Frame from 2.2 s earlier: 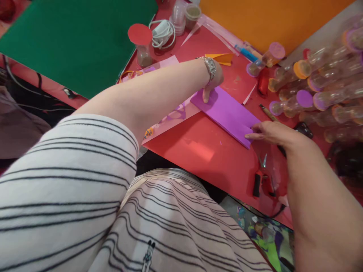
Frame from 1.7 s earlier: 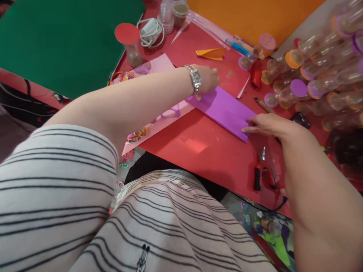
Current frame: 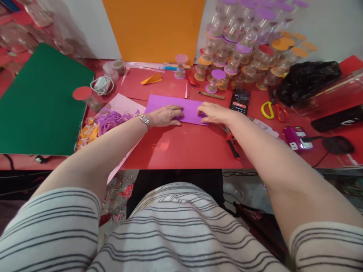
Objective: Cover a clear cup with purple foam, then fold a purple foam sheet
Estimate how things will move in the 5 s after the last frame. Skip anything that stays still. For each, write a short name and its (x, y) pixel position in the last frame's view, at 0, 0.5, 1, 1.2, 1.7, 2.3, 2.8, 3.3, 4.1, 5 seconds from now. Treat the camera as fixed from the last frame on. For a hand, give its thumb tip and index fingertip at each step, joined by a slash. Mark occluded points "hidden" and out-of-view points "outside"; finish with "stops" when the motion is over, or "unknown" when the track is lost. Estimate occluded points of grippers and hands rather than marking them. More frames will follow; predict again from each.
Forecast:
left hand: (179, 122)/(182, 117) (178, 121)/(184, 117) (179, 122)/(184, 117) (178, 119)/(183, 118) (177, 121)/(182, 119) (177, 122)/(181, 119) (177, 122)/(180, 122) (154, 128)/(165, 122) (156, 128)/(163, 121) (158, 126)/(166, 121)
right hand: (201, 122)/(197, 117) (201, 121)/(197, 117) (201, 121)/(197, 118) (201, 122)/(198, 119) (198, 122)/(191, 126) (194, 130)/(185, 123) (203, 129)/(195, 127) (204, 130)/(196, 127) (180, 123)/(180, 127) (169, 124)/(171, 129)

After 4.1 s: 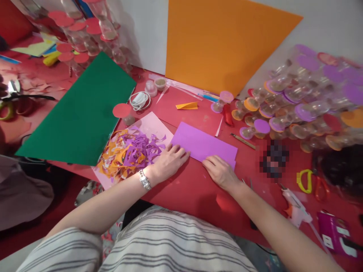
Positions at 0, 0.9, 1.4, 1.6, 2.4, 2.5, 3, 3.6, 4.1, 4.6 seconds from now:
purple foam sheet: (203, 147) (203, 147) (205, 145) (205, 146) (205, 147) (206, 148) (223, 149) (204, 157) stops
left hand: (179, 159)/(188, 153) (181, 158)/(190, 153) (178, 157)/(191, 152) (178, 157)/(191, 153) (179, 157)/(191, 152) (179, 157)/(191, 152) (199, 152)/(202, 149) (201, 168)/(196, 161) (189, 176)/(195, 177) (189, 180)/(205, 180)
right hand: (205, 164)/(203, 166) (193, 160)/(193, 163) (210, 167)/(210, 173) (221, 172)/(222, 179) (232, 164)/(237, 162) (233, 164)/(240, 164) (277, 165)/(269, 163) (213, 185)/(207, 178) (207, 182)/(199, 177) (229, 176)/(230, 165)

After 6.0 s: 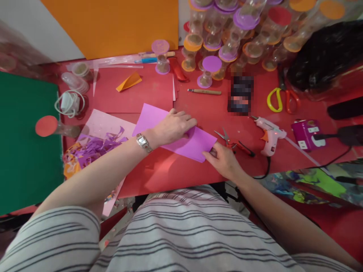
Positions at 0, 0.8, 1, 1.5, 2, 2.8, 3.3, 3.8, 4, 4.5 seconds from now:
purple foam sheet: (174, 134) (172, 140) (172, 141) (170, 146) stops
left hand: (187, 132)/(190, 127) (189, 141)/(186, 145) (188, 141)/(186, 145) (187, 147)/(191, 146) (186, 150)/(195, 143) (190, 166)/(194, 148) (188, 160)/(193, 149) (185, 159)/(193, 149) (186, 159)/(193, 148) (185, 159)/(197, 152)
right hand: (203, 152)/(206, 153) (210, 151)/(207, 149) (208, 151)/(206, 151) (209, 152)/(207, 156) (207, 152)/(205, 154) (207, 153)/(205, 155) (209, 152)/(205, 154) (208, 151)/(206, 154) stops

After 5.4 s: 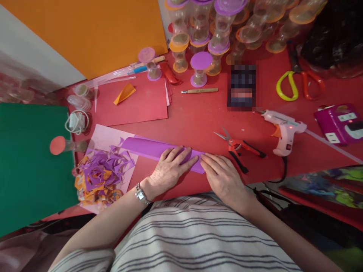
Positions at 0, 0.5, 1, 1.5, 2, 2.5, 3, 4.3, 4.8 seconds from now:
left hand: (183, 165)/(196, 158) (188, 170)/(194, 157) (169, 165)/(174, 150) (168, 164)/(174, 152) (168, 165)/(165, 144) (168, 166)/(166, 144) (169, 163)/(165, 142) (160, 172)/(168, 165) (161, 172)/(169, 165)
right hand: (208, 169)/(197, 162) (206, 169)/(198, 164) (204, 169)/(196, 164) (205, 170)/(195, 161) (204, 169)/(193, 161) (204, 168)/(196, 162) (205, 167)/(196, 162) (206, 168)/(196, 163) (211, 180)/(200, 177)

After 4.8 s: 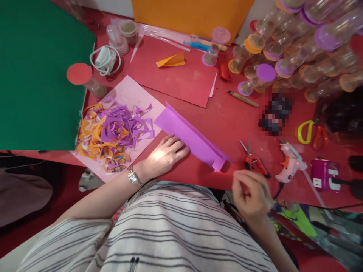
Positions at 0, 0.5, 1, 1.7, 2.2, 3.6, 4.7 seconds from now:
left hand: (180, 153)/(188, 149) (182, 155)/(188, 151) (182, 153)/(188, 150) (180, 153)/(188, 149) (180, 152)/(188, 149) (152, 135)/(153, 138) (151, 136)/(159, 133)
right hand: (233, 176)/(230, 170) (196, 155)/(192, 157) (203, 160)/(199, 167) (217, 173)/(209, 172) (224, 177)/(215, 174) (157, 129)/(159, 131) (178, 142)/(177, 148)

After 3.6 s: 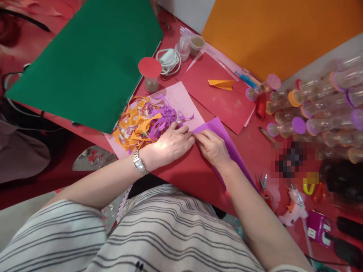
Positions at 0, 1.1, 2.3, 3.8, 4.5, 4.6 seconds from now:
purple foam sheet: (224, 155) (226, 156) (236, 162) (221, 154) (227, 151) (227, 151)
left hand: (189, 142)/(187, 145) (188, 142)/(194, 141) (193, 148)/(204, 138) (214, 134)/(223, 140) (217, 142)/(214, 143) (217, 140)/(213, 139)
right hand: (196, 138)/(192, 139) (209, 156)/(204, 161) (241, 144)/(244, 152) (245, 186)/(238, 175) (248, 170)/(244, 170) (253, 169)/(248, 170)

